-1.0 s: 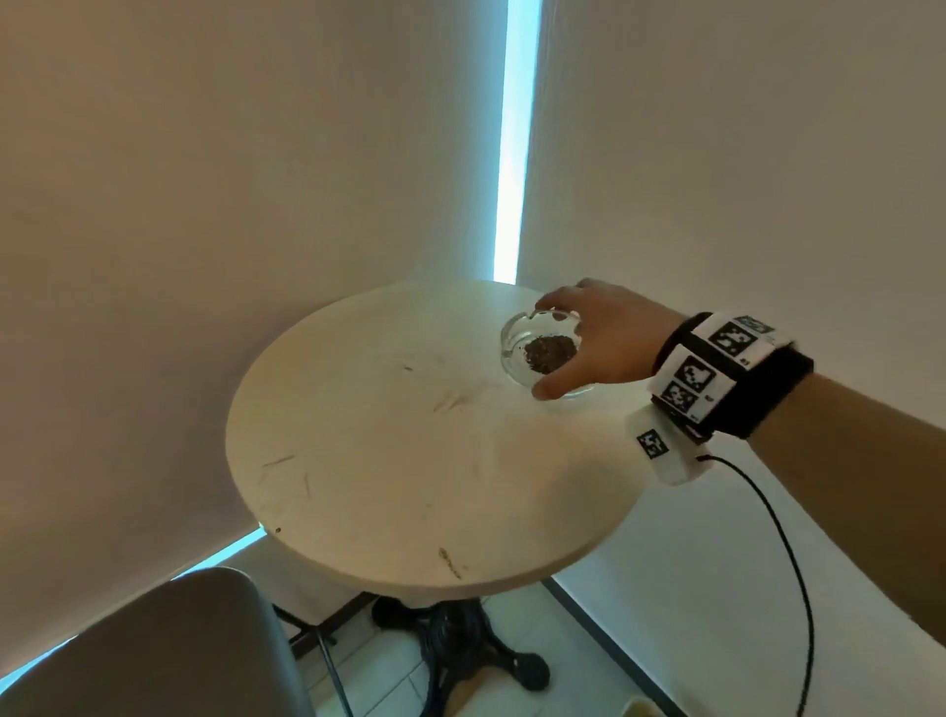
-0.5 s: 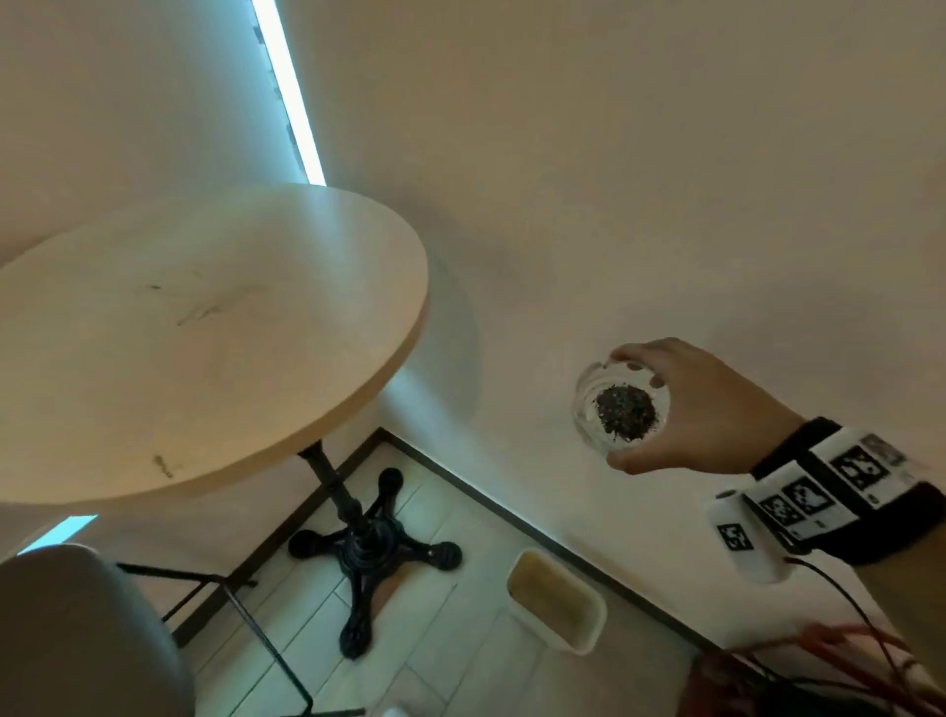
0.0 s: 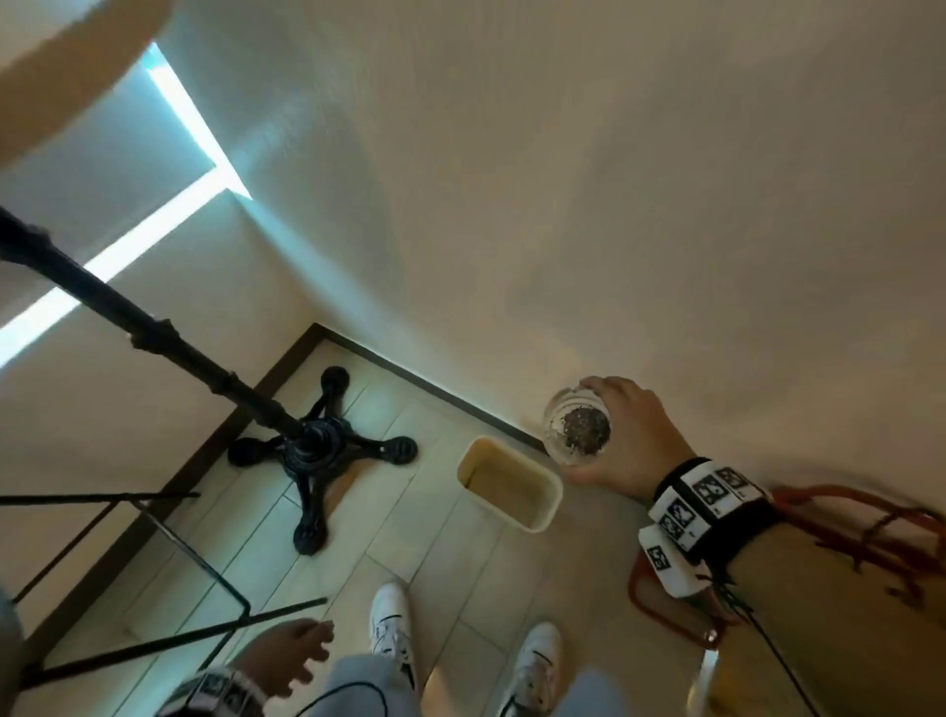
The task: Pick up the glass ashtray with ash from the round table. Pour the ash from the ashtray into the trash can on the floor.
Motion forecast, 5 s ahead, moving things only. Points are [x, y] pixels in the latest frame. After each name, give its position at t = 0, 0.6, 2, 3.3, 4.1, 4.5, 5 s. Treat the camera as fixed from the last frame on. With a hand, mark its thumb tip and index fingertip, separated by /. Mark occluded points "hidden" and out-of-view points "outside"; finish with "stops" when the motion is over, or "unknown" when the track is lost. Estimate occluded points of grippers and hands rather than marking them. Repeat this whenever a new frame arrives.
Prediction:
glass ashtray: hidden [527, 472] [502, 451] stops

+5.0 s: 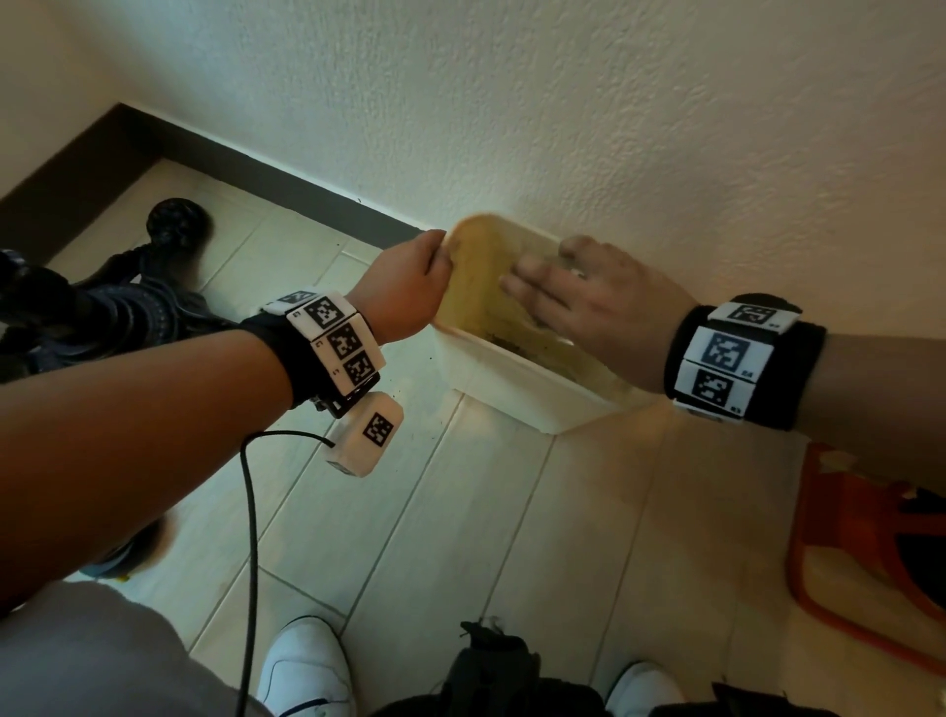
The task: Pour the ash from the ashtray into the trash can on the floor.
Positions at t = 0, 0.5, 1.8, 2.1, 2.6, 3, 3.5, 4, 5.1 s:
glass ashtray: [553, 306] [544, 309] [536, 336] [540, 333] [549, 333] [548, 326] [556, 300] [547, 323] [551, 340]
right hand: [551, 297]/[515, 266] [543, 293]/[508, 270] [544, 322]/[495, 301] [556, 336]/[501, 297] [565, 341]/[510, 305] [554, 337]/[519, 302] [599, 331]/[520, 262] [554, 334]/[499, 290] [590, 365]/[501, 303]

